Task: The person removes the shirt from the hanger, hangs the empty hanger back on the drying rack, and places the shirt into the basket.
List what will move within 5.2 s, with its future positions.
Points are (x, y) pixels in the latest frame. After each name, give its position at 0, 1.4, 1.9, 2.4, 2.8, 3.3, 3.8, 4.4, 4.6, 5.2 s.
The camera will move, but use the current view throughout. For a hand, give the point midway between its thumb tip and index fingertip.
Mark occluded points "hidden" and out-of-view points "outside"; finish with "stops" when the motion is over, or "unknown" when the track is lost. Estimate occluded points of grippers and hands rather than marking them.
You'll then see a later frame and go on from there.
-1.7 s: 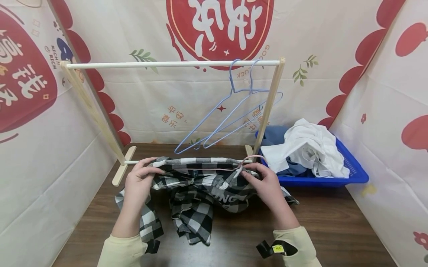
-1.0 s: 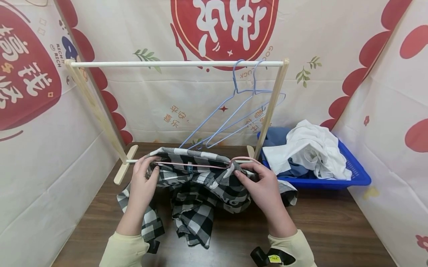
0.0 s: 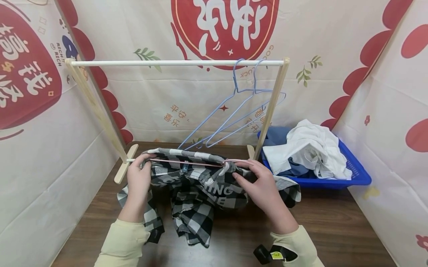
pink hanger: (214, 167) (223, 165) (226, 167) (228, 165) (229, 166) (229, 163) (230, 163) (221, 166) stops
left hand: (159, 158) (161, 161) (162, 162) (161, 151) (159, 152) (160, 144) (165, 149) (174, 152) (172, 155) (169, 158)
right hand: (240, 170) (251, 167) (255, 168) unknown

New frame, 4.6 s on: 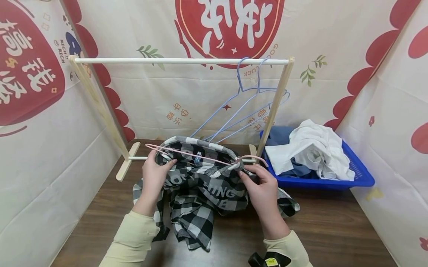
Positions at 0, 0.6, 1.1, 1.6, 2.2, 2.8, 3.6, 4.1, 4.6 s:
black and white plaid shirt: (203, 185) (203, 186) (204, 186) (205, 185) (205, 186) (204, 193) (205, 196) stops
pink hanger: (223, 165) (225, 166) (231, 163) (233, 162) (229, 161) (217, 166) (208, 174) (203, 173) (203, 171)
left hand: (175, 154) (172, 157) (172, 155) (172, 152) (172, 151) (169, 155) (157, 176) (143, 172) (137, 174)
right hand: (247, 170) (249, 170) (255, 167) (257, 167) (255, 161) (243, 163) (231, 163) (230, 162) (233, 162)

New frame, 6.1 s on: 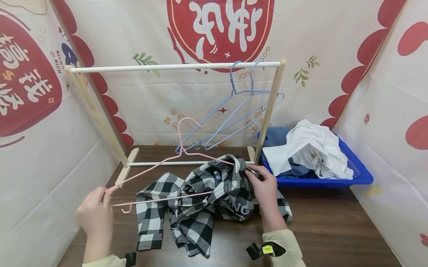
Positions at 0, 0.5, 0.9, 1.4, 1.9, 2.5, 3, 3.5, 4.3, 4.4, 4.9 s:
pink hanger: (185, 174) (182, 175) (180, 176) (168, 171) (170, 170) (158, 150) (147, 138) (147, 133) (174, 111) (176, 111) (196, 113)
left hand: (117, 192) (118, 198) (119, 202) (105, 206) (108, 205) (113, 200) (113, 197) (114, 194) (135, 158) (138, 156) (156, 152)
right hand: (253, 167) (262, 168) (267, 170) (271, 171) (273, 175) (259, 182) (242, 188) (241, 185) (240, 175) stops

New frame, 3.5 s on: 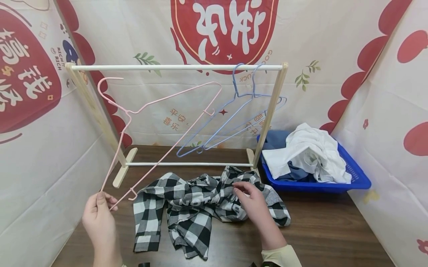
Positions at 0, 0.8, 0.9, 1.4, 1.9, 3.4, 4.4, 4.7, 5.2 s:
black and white plaid shirt: (203, 205) (203, 205) (203, 205) (203, 205) (203, 205) (203, 205) (205, 204) (206, 204) (211, 202)
pink hanger: (148, 133) (175, 112) (177, 112) (197, 114) (210, 116) (218, 116) stops
left hand: (112, 194) (135, 158) (138, 156) (156, 152) (166, 147) (149, 172) (151, 190) (155, 191) (159, 188)
right hand: (240, 187) (240, 177) (240, 177) (242, 179) (242, 179) (198, 209) (208, 204) (211, 204) (223, 195)

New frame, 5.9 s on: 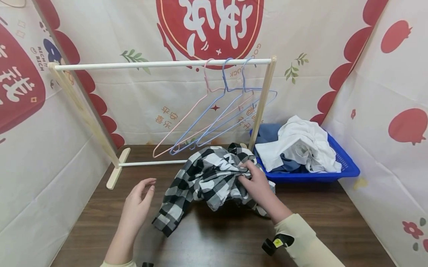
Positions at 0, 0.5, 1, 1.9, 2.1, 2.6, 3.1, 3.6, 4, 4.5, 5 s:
black and white plaid shirt: (218, 179) (236, 179) (232, 191) (234, 191) (234, 191) (235, 191) (235, 190) (237, 183) stops
left hand: (161, 182) (182, 180) (186, 181) (178, 184) (175, 186) (178, 191) (178, 191) (179, 190) (180, 190) (181, 190) (187, 188)
right hand: (245, 172) (270, 173) (261, 184) (207, 202) (198, 211) (194, 223) (208, 220) (224, 202) (243, 181) (248, 186) (249, 198)

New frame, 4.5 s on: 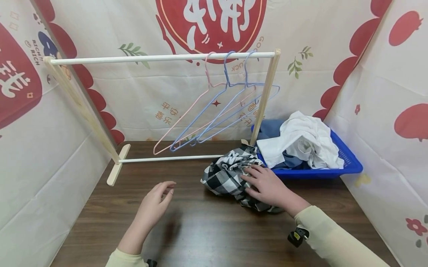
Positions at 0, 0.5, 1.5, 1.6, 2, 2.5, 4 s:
black and white plaid shirt: (238, 178) (238, 178) (235, 184) (236, 185) (240, 179) (263, 170) (299, 132)
left hand: (182, 187) (188, 185) (196, 185) (198, 183) (202, 178) (212, 174) (224, 170)
right hand: (250, 183) (251, 195) (246, 188) (248, 187) (258, 179) (285, 171) (326, 125)

